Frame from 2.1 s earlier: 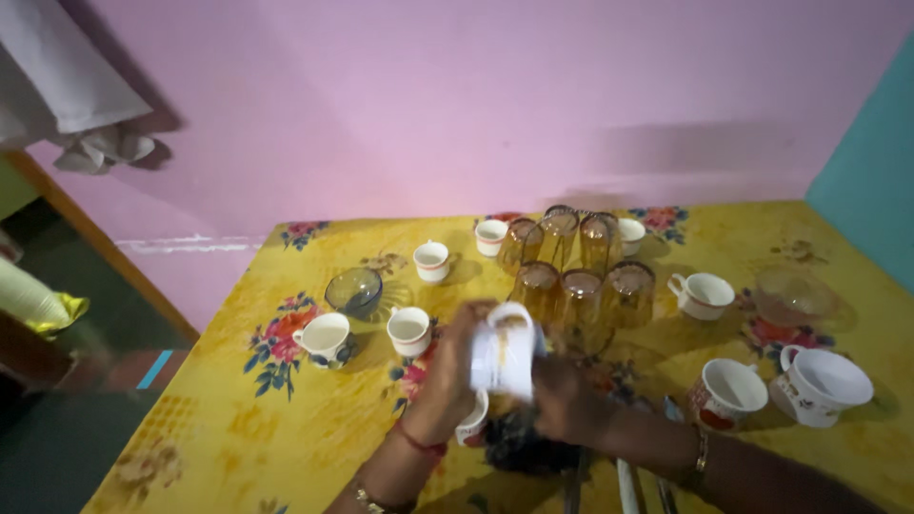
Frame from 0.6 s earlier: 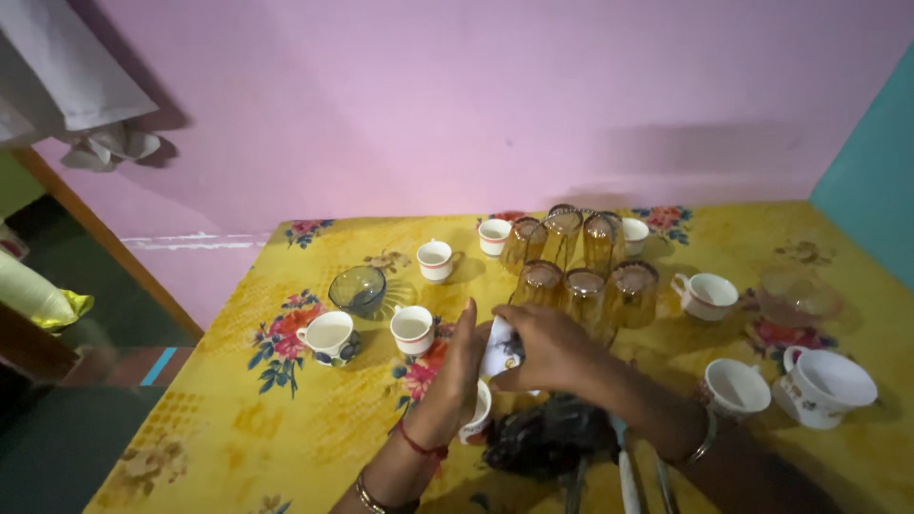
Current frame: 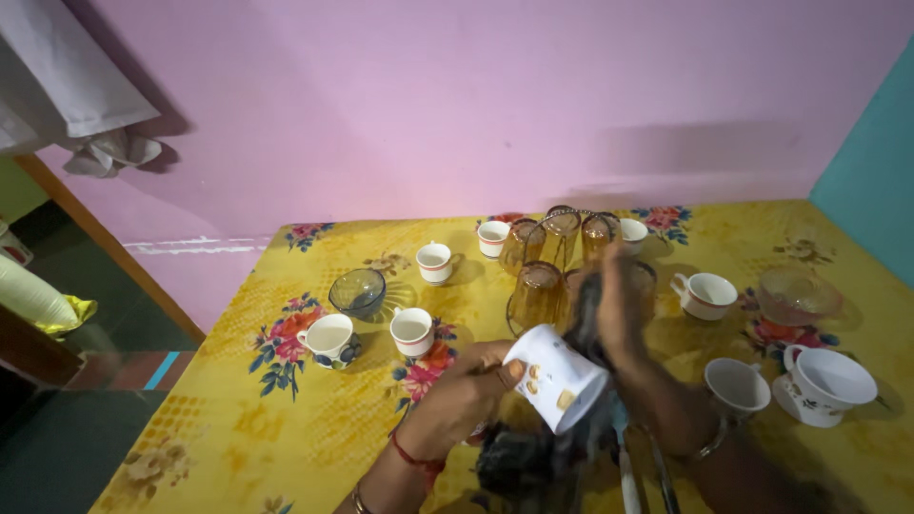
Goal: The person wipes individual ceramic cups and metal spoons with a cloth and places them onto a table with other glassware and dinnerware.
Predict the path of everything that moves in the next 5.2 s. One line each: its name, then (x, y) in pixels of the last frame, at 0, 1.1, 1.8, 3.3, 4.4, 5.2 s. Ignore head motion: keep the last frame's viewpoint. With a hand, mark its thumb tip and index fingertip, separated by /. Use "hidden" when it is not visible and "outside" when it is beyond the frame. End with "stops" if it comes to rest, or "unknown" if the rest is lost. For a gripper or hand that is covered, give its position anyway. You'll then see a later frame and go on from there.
white mug with orange floral print: (556, 378) (537, 357) (509, 341) (508, 352) (506, 349) (517, 355)
dark checked cloth: (557, 435) (554, 453) (557, 438) (543, 444) stops
left hand: (516, 359)/(536, 361) (500, 336)/(505, 344) (497, 329)/(500, 343) (478, 319)/(485, 304) (498, 350)/(501, 357) (468, 333)/(486, 322)
right hand: (618, 262)/(597, 266) (561, 286)/(541, 306) (501, 361)/(491, 324) (522, 344)/(521, 330) (494, 382)/(493, 304) (524, 328)/(513, 334)

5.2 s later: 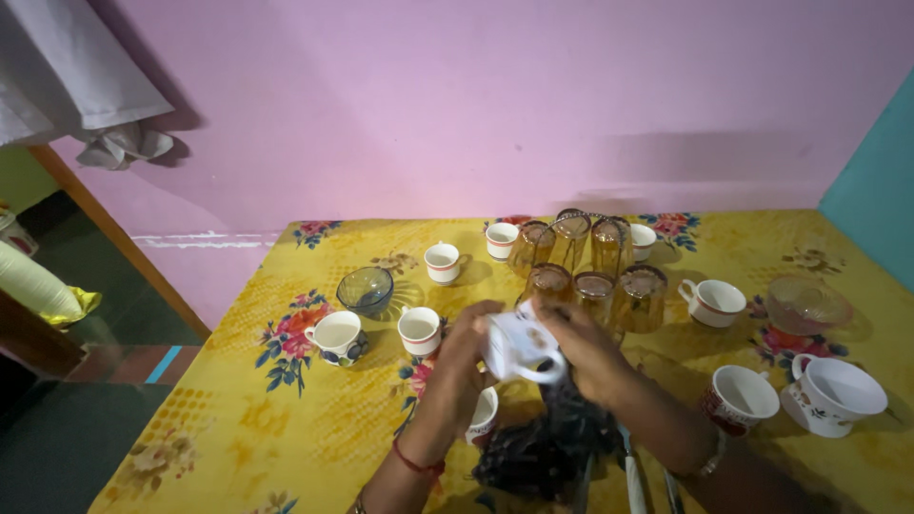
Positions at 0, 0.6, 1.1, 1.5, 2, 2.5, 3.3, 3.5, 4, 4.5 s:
white mug with orange floral print: (523, 347) (532, 373) (514, 338) (507, 347) (492, 364) (502, 334) (521, 375) (508, 364) (494, 343) (504, 336)
dark checked cloth: (548, 443) (541, 451) (541, 435) (523, 453) (530, 450) (515, 429) (524, 430) (515, 430) (506, 448) (510, 441)
left hand: (474, 325)/(493, 314) (514, 343)/(514, 321) (493, 331)/(495, 339) (506, 352)/(508, 348) (474, 321)/(500, 319) (477, 303)/(502, 305) (504, 340)/(496, 358) (490, 329)/(492, 347) (478, 321)/(486, 341) (507, 332)/(510, 337)
right hand: (529, 320)/(518, 326) (545, 320)/(549, 348) (492, 359)/(495, 288) (509, 368)/(507, 303) (520, 330)/(516, 315) (518, 370)/(501, 355) (562, 272)/(561, 285) (519, 322)/(527, 302) (489, 371)/(491, 326) (503, 373)/(511, 293)

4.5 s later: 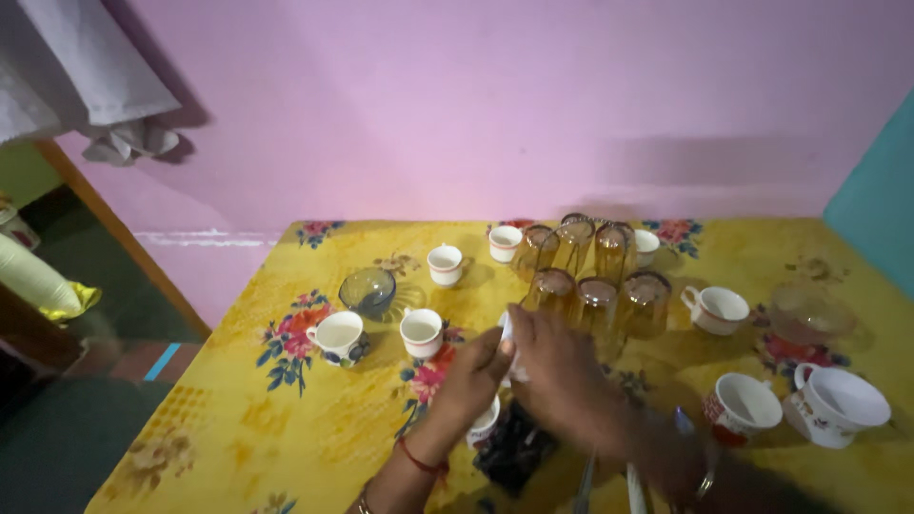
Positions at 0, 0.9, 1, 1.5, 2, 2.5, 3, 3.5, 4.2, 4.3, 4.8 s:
white mug with orange floral print: (510, 343) (496, 330) (509, 348) (507, 348) (538, 389) (522, 355) (517, 360) (515, 411) (347, 400) (343, 408) (340, 418)
dark checked cloth: (514, 448) (506, 452) (525, 432) (516, 444) (520, 449) (528, 437) (543, 432) (530, 469) (573, 452) (569, 456) (576, 458)
left hand: (513, 339)/(516, 344) (494, 331)/(511, 339) (498, 338)/(513, 349) (511, 349)/(527, 348) (509, 370)/(522, 382) (510, 366)/(489, 320) (537, 395)/(500, 329) (521, 423)/(527, 346) (369, 419)/(326, 372) (365, 423)/(323, 382) (362, 431)/(314, 397)
right hand: (508, 380)/(517, 299) (505, 365)/(507, 314) (505, 380)/(501, 337) (520, 387)/(506, 312) (573, 311)/(563, 307) (547, 330)/(546, 316) (576, 331)/(577, 305) (534, 445)/(529, 426) (609, 388)/(613, 383) (617, 402)/(622, 395) (638, 441)/(641, 431)

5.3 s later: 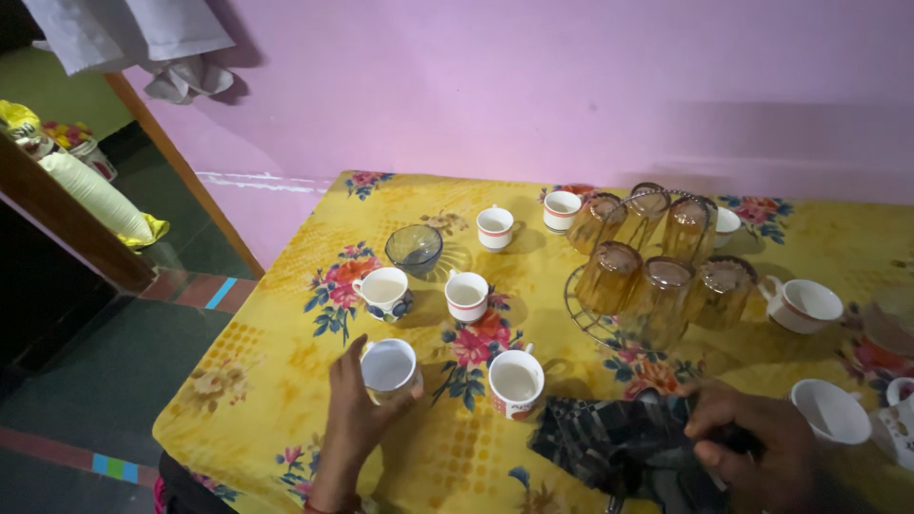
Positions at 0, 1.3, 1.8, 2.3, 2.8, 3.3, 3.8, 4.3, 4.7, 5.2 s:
white mug with orange floral print: (390, 371) (410, 373) stops
dark checked cloth: (628, 445) (654, 457) (652, 463) (661, 462) (838, 438) (895, 510) outside (818, 493) (798, 482) (811, 488)
cream cup with blue pattern: (384, 293) (457, 281) (551, 272) (557, 280) stops
small steel spoon: (665, 472) (665, 472) (665, 472) (665, 472) (665, 472) (665, 472) (704, 428) (589, 290) (545, 264) (538, 263)
left hand: (415, 392)/(361, 338) (450, 306)/(441, 290) (542, 290)/(538, 278) (542, 298)/(542, 285) (627, 409)/(636, 368) (626, 491)/(611, 485) (627, 491)/(612, 483) (521, 337)/(513, 334) (530, 235)/(515, 238) (527, 232)/(510, 234)
right hand: (710, 452)/(706, 435) outside/(772, 513) outside outside outside outside/(911, 502) (778, 504)/(778, 470) outside/(777, 469) outside/(797, 480) outside/(808, 483)

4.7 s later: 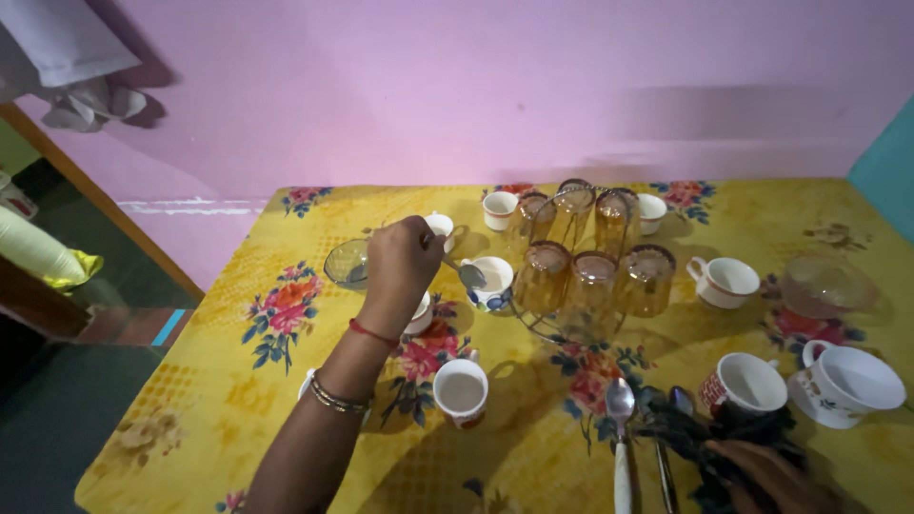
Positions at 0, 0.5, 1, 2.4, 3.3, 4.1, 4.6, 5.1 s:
dark checked cloth: (721, 445) (733, 449) (761, 475) (746, 450) (791, 477) (775, 469) (633, 415) (603, 411)
white-handled spoon: (621, 445) (621, 445) (624, 435) (469, 272) (469, 279) stops
long steel spoon: (661, 460) (661, 460) (661, 460) (661, 460) (670, 437) (636, 446) (592, 441) (650, 338)
left hand: (444, 239)/(429, 243) (449, 234)/(433, 238) (634, 501)/(639, 470) (445, 270)/(458, 257) (658, 494)/(674, 463) (615, 477)/(612, 471) (586, 475)/(586, 460) (595, 391)/(591, 379)
right hand: (732, 481)/(720, 444) (737, 486)/(729, 446) (785, 486)/(796, 457) (771, 467)/(777, 439) (841, 493)/(860, 467) (824, 477)/(844, 452) (663, 459)/(650, 433) (629, 346)/(618, 342)

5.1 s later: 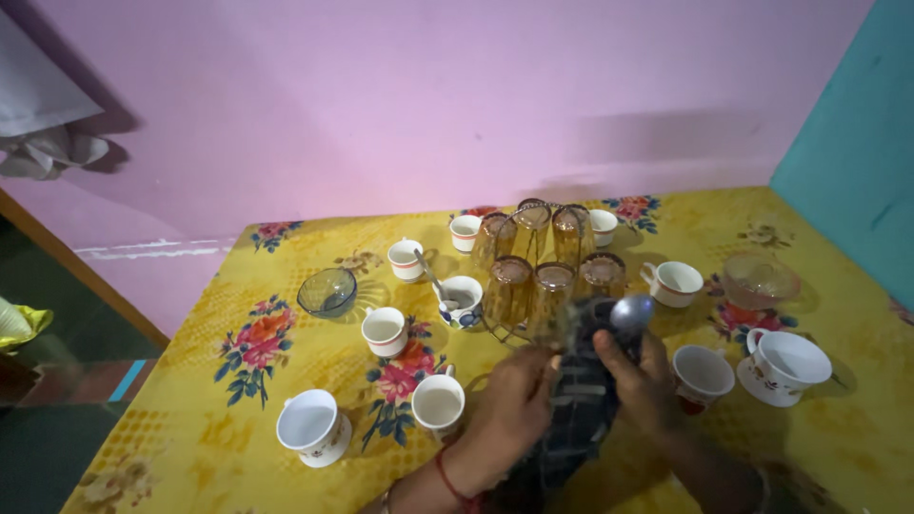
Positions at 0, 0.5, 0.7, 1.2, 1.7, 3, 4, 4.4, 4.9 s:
dark checked cloth: (578, 400) (568, 432) (564, 426) (625, 301) (526, 285) (548, 310) (577, 333) (586, 337) (594, 345)
long steel spoon: (614, 326) (561, 347) (561, 339) (501, 239) (547, 260) (515, 310) (591, 275) (521, 327) (602, 270)
left hand: (568, 378)/(565, 368) (536, 311)/(562, 313) (542, 317)/(580, 321) (490, 250)/(513, 250) (501, 292)/(517, 271) (494, 313)/(498, 309) (544, 290)/(550, 283) (494, 309)/(499, 310) (551, 295)/(550, 298)
right hand: (597, 337)/(588, 336) (556, 381)/(554, 369) (548, 375)/(546, 364) (607, 286)/(621, 260) (541, 289)/(525, 274) (532, 306)/(532, 275) (656, 241)/(621, 247) (566, 299)/(580, 285) (647, 249)/(621, 253)

